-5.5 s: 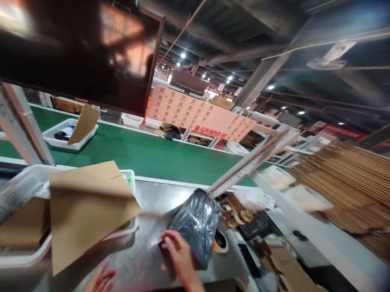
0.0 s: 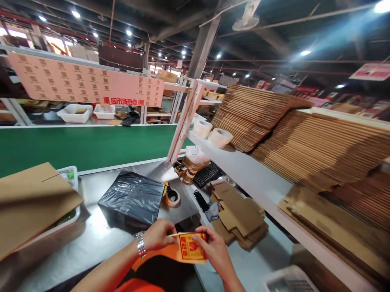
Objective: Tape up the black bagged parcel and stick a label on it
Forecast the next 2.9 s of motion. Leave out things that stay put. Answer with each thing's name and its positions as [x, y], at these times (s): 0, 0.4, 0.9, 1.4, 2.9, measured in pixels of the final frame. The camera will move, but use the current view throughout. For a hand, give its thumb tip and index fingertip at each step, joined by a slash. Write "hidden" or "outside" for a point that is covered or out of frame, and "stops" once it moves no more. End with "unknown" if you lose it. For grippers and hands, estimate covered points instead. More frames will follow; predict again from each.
yellow label backing strip: [165, 252] [134, 234] [137, 222] [144, 235] [127, 241]
yellow and red sticker label: [191, 247] [179, 244] [175, 246] [161, 216] [128, 189]
left hand: [176, 243]/[176, 240] [169, 240]/[171, 242] [164, 239]/[165, 243] [135, 248]/[136, 253] [119, 242]/[120, 252]
right hand: [193, 233]/[195, 233] [181, 239]/[177, 245] [172, 239]/[174, 251] [167, 203]/[167, 209] [154, 207]/[149, 204]

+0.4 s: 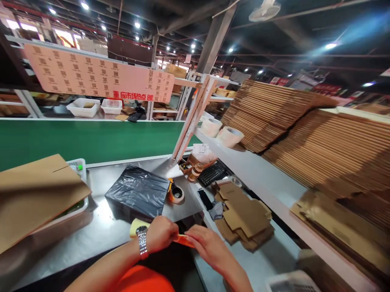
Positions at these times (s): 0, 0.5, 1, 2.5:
yellow label backing strip: [140, 227] [143, 216] [150, 229] [133, 234]
yellow and red sticker label: [185, 240] [181, 242] [167, 212] [135, 184]
left hand: [174, 236]/[176, 238] [170, 234]/[171, 238] [141, 240]/[141, 245] [126, 234]/[126, 243]
right hand: [186, 236]/[183, 241] [177, 235]/[179, 247] [173, 200]/[173, 205] [160, 203]/[155, 200]

